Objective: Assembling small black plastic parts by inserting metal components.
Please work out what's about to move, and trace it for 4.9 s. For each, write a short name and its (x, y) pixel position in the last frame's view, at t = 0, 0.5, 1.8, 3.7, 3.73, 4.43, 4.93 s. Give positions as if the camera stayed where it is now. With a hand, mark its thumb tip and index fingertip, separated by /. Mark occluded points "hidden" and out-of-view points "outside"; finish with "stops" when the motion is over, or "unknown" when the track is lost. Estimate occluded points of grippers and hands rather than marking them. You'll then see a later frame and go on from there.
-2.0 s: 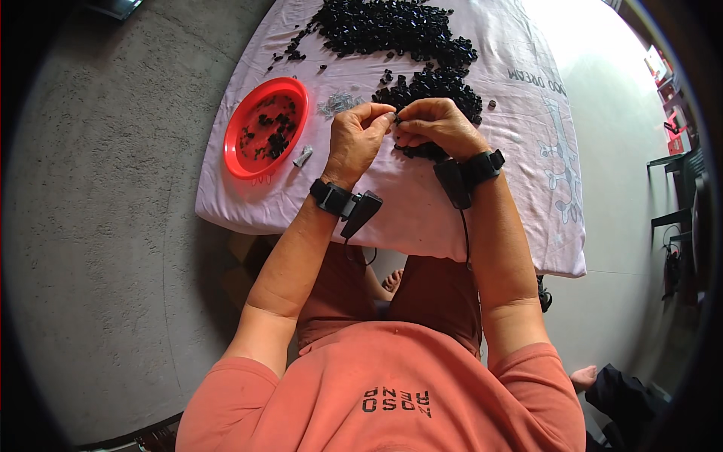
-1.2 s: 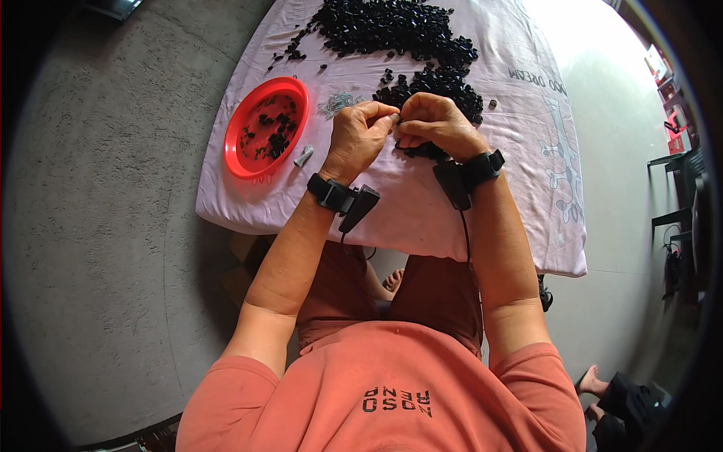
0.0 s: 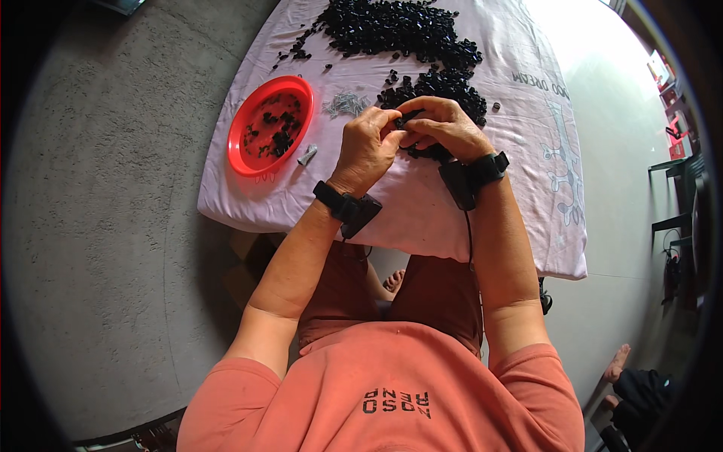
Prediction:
left hand: (402, 133)/(400, 115) (399, 130)/(400, 116) (394, 152)/(394, 142) (351, 125)/(354, 120) (350, 125)/(354, 120) (356, 125)/(359, 123) (363, 125)/(363, 127)
right hand: (409, 122)/(399, 113) (406, 123)/(398, 118) (419, 103)/(413, 100) (410, 116)/(404, 112) stops

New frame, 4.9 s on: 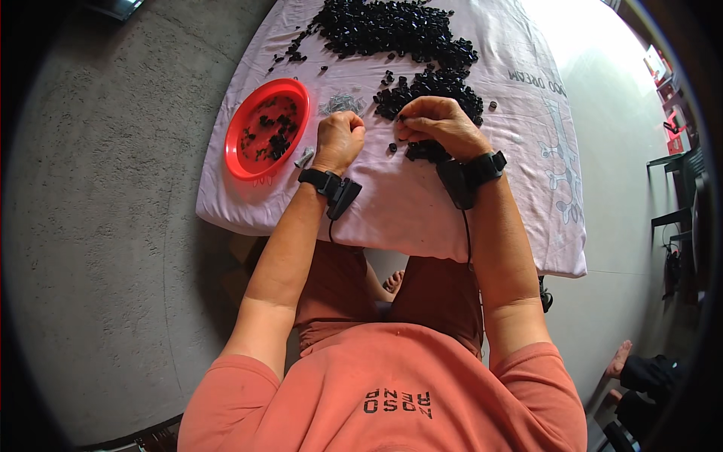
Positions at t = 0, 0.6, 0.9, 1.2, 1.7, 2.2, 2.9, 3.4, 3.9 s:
left hand: (360, 127)/(360, 128) (371, 130)/(369, 130) (382, 119)/(385, 115) (388, 121)/(389, 118) (385, 120)/(389, 117) (393, 123)/(393, 116) (385, 119)/(390, 117) (387, 120)/(393, 119) (377, 121)/(384, 116)

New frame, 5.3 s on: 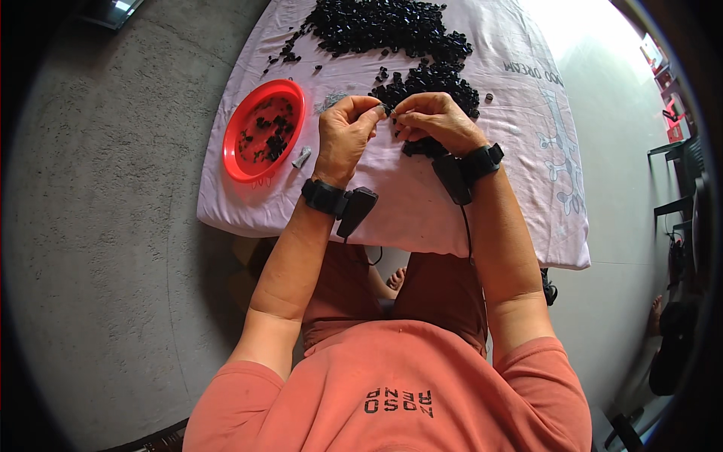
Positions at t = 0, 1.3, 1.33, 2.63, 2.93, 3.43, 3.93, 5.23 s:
small black plastic cap: (385, 110) (392, 118) (392, 118) hidden hidden (383, 145) (383, 145) hidden
left hand: (380, 110)/(381, 106) (389, 115)/(389, 113) (389, 115)/(389, 114) (389, 145)/(389, 140) (382, 136)/(383, 134) (380, 123)/(380, 120) (379, 121)/(379, 120) (386, 114)/(383, 113)

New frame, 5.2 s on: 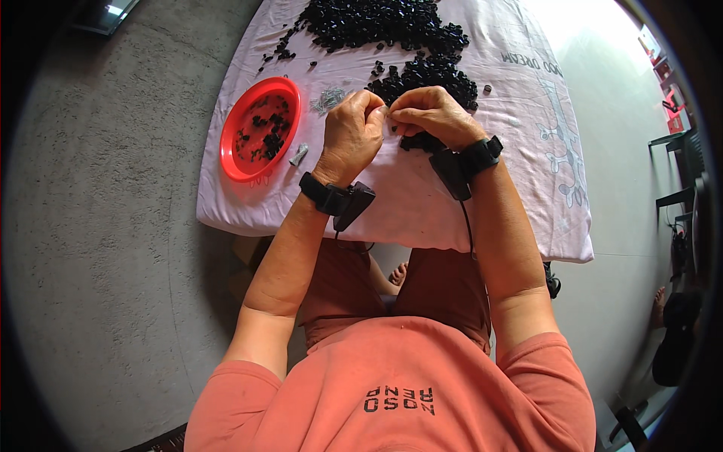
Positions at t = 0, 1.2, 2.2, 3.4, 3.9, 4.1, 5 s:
small black plastic cap: hidden hidden (381, 137) (375, 109) (377, 108) (378, 108) (385, 109)
left hand: (382, 109)/(379, 108) (382, 109)/(379, 110) (375, 136)/(371, 133) (372, 111)/(372, 110) (373, 108)/(372, 109) (373, 108)/(372, 108) (380, 110)/(379, 110)

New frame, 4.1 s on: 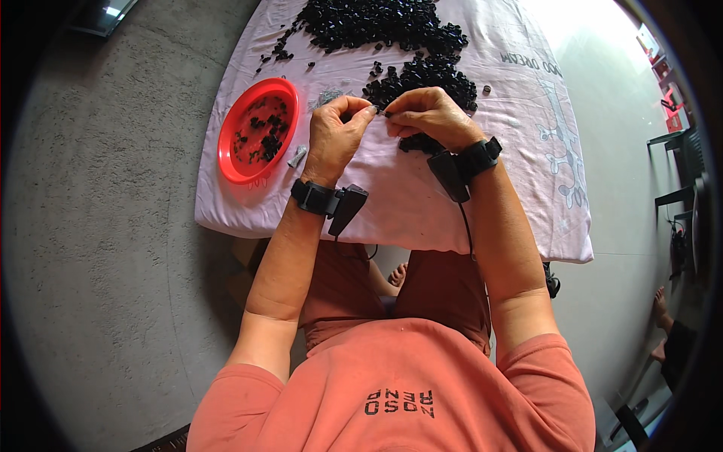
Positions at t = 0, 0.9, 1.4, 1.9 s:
left hand: (371, 110)/(370, 109) (378, 111)/(376, 111) (384, 123)/(384, 104) (382, 121)/(380, 106)

